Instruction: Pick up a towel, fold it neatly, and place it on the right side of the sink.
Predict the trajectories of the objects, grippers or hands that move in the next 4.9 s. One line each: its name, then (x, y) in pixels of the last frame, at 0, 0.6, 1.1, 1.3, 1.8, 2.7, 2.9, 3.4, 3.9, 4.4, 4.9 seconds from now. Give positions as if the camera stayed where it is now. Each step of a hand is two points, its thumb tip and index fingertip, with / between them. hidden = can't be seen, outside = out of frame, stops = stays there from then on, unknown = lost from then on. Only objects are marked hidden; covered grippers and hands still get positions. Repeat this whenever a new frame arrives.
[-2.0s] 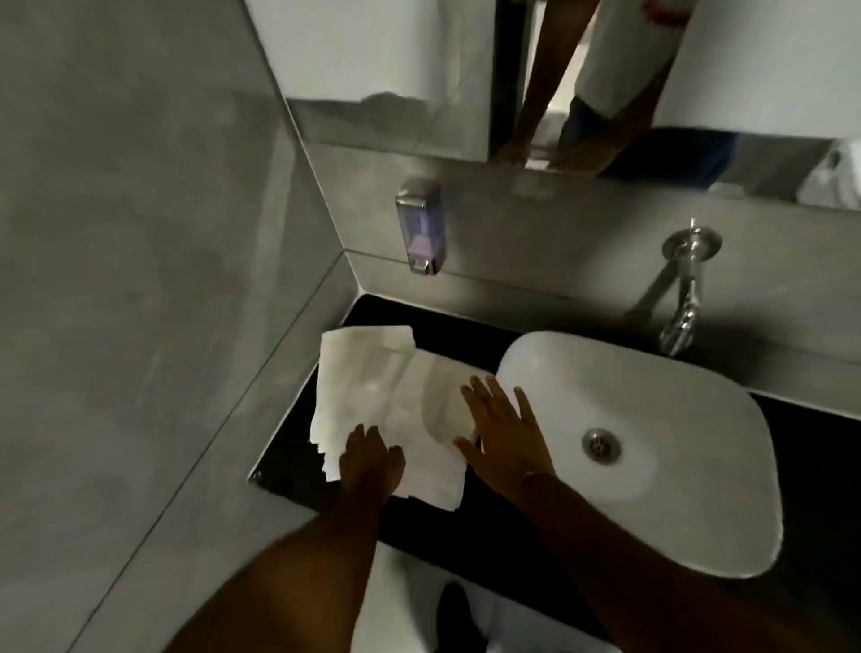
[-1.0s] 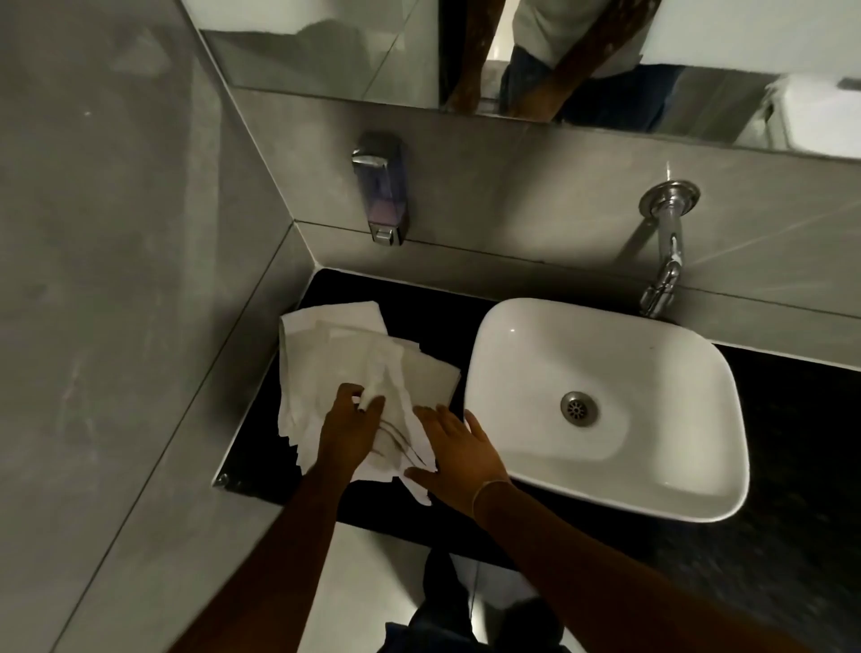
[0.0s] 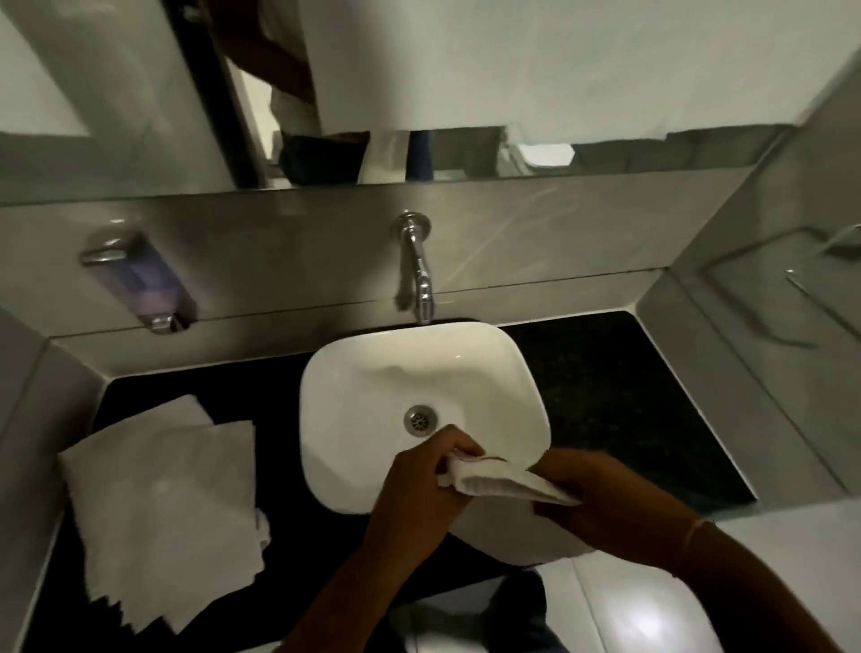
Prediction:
white hand towel: (511, 501) (663, 343) (607, 410) (601, 413) (601, 408) (595, 426) (590, 444) (595, 447) (574, 452) (585, 465) (594, 440)
left hand: (488, 479)/(480, 458) (641, 369)/(648, 346) (606, 452)/(592, 458) (587, 442)/(577, 447) (591, 452)/(586, 441) (589, 461)/(593, 441) (588, 474)/(589, 455) (599, 462)/(585, 453) (582, 469)/(578, 477) (606, 453)/(589, 460) (619, 441)/(608, 456)
right hand: (534, 512)/(522, 502) (709, 378)/(699, 359) (645, 458)/(632, 458) (637, 444)/(632, 438) (621, 463)/(622, 458) (621, 466)/(613, 449) (625, 484)/(608, 463) (614, 470)/(605, 444) (602, 453)/(597, 441) (617, 453)/(609, 445) (615, 481)/(620, 441)

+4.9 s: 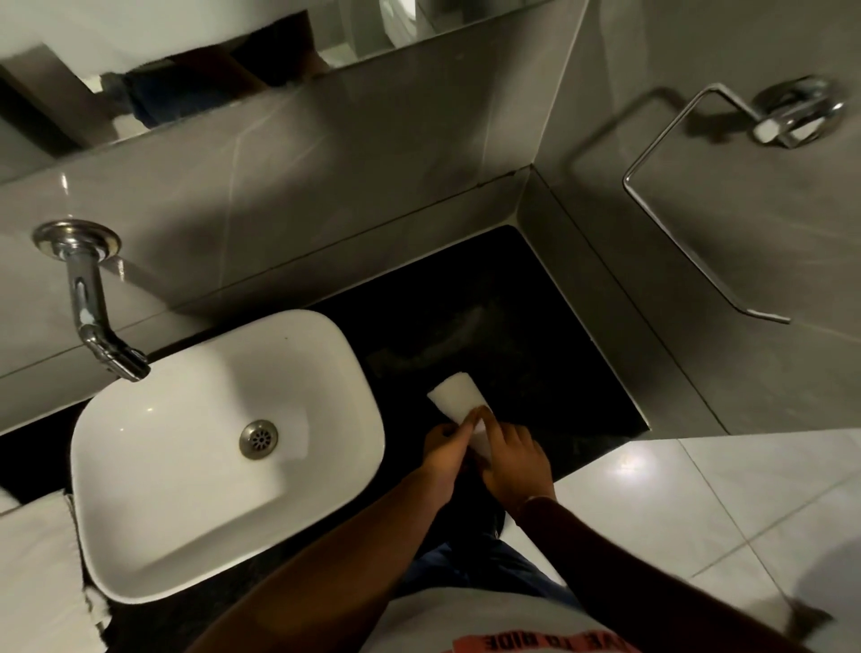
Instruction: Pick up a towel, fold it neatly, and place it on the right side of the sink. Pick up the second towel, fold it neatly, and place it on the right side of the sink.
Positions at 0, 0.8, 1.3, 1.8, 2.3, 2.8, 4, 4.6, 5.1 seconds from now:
white hand towel: (465, 409) (496, 310) (514, 245) (511, 256) (511, 256) (511, 256) (511, 256) hidden hidden
white hand towel: (46, 576) (46, 576) (46, 576) (46, 576) (46, 576) (46, 576) (60, 625) (99, 617) (126, 615)
left hand: (479, 417)/(475, 431) (430, 462)/(439, 456) (462, 438)/(471, 422) (454, 423)/(457, 387) (412, 502)/(409, 453) outside/(158, 609) outside outside outside
right hand: (478, 464)/(485, 413) (498, 350)/(484, 314) (513, 270)/(512, 241) (474, 352)/(467, 322) (447, 455)/(441, 442) (362, 580)/(373, 568) outside outside outside

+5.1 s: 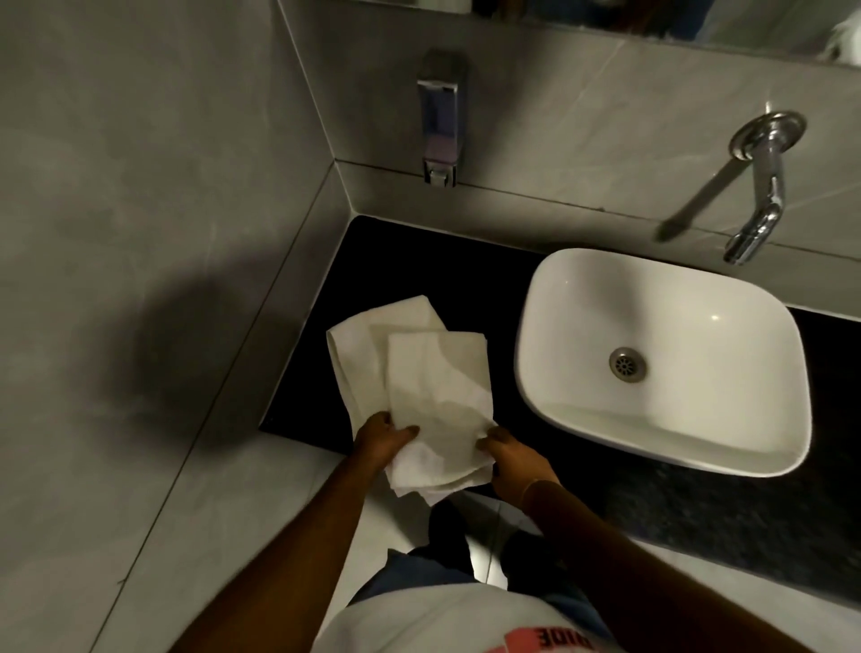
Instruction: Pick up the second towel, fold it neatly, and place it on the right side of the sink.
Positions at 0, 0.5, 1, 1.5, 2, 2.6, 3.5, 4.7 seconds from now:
white hand towel: (440, 409) (439, 396) (436, 397) (438, 387) (437, 384) (441, 380) (457, 349) (468, 324)
left hand: (419, 427)/(397, 420) (413, 440)/(424, 438) (434, 457)/(415, 413) (424, 418)/(424, 380) (425, 427)/(419, 394) (418, 409)/(436, 381) (428, 354)/(442, 330) (487, 308)/(468, 316)
right hand: (490, 478)/(478, 445) (470, 475)/(460, 447) (458, 435)/(451, 429) (472, 438)/(460, 418) (464, 440)/(454, 421) (462, 416)/(458, 403) (457, 406)/(447, 359) (489, 325)/(499, 303)

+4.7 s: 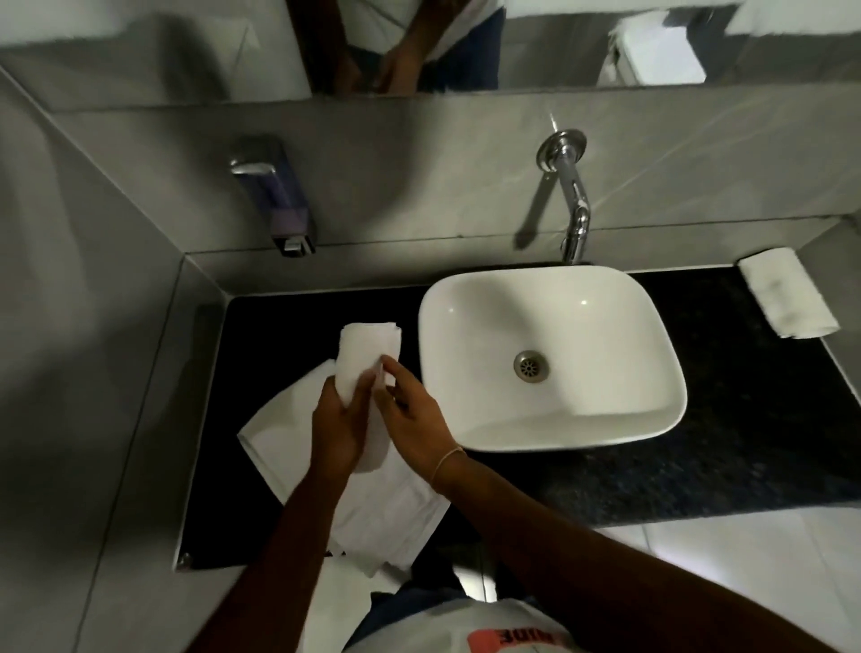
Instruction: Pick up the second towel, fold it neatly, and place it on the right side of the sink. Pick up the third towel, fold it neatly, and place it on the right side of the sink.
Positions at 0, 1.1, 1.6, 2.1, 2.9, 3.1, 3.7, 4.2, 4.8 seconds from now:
white hand towel: (366, 384) (746, 340) (719, 308) (749, 293) (749, 297) (749, 297) (749, 297) (749, 297) hidden
larger white towel: (343, 478) (343, 478) (343, 478) (343, 478) (343, 478) (343, 478) (343, 478) (339, 457) (323, 453)
left hand: (370, 369)/(362, 377) (723, 358)/(693, 325) unknown
right hand: (376, 386)/(384, 359) (766, 343)/(836, 298) (752, 316)/(759, 279) (763, 301)/(786, 267) (757, 317)/(766, 284) (742, 361)/(733, 345) (708, 417)/(716, 408) (475, 548)/(476, 532) (387, 487)/(377, 483)

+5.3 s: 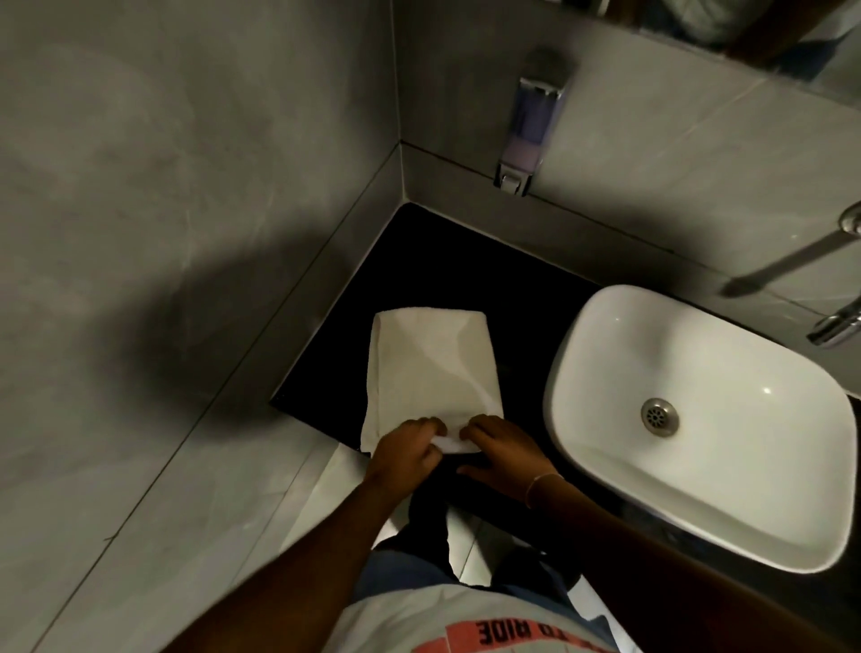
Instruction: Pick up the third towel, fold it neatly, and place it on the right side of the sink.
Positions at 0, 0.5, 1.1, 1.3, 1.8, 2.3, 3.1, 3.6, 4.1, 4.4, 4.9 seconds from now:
larger white towel: (430, 377) (434, 378) (430, 391) (428, 394) (418, 388) (409, 386) (412, 389) (431, 392) (557, 379) (679, 420) outside
left hand: (435, 448)/(442, 431) (433, 456)/(443, 420) (431, 434)/(442, 417) (445, 462)/(443, 414) (431, 412)/(431, 384) (433, 409)/(434, 373) (438, 425)/(442, 369) (469, 403)/(454, 365) (596, 338)/(562, 323) (751, 389)/(698, 368) outside
right hand: (464, 464)/(467, 437) (471, 424)/(471, 411) (461, 449)/(461, 424) (458, 433)/(462, 418) (452, 425)/(445, 394) (449, 391)/(447, 376) (435, 391)/(444, 367) (471, 385)/(487, 358) (585, 363)/(601, 336) (773, 427)/(807, 405) outside

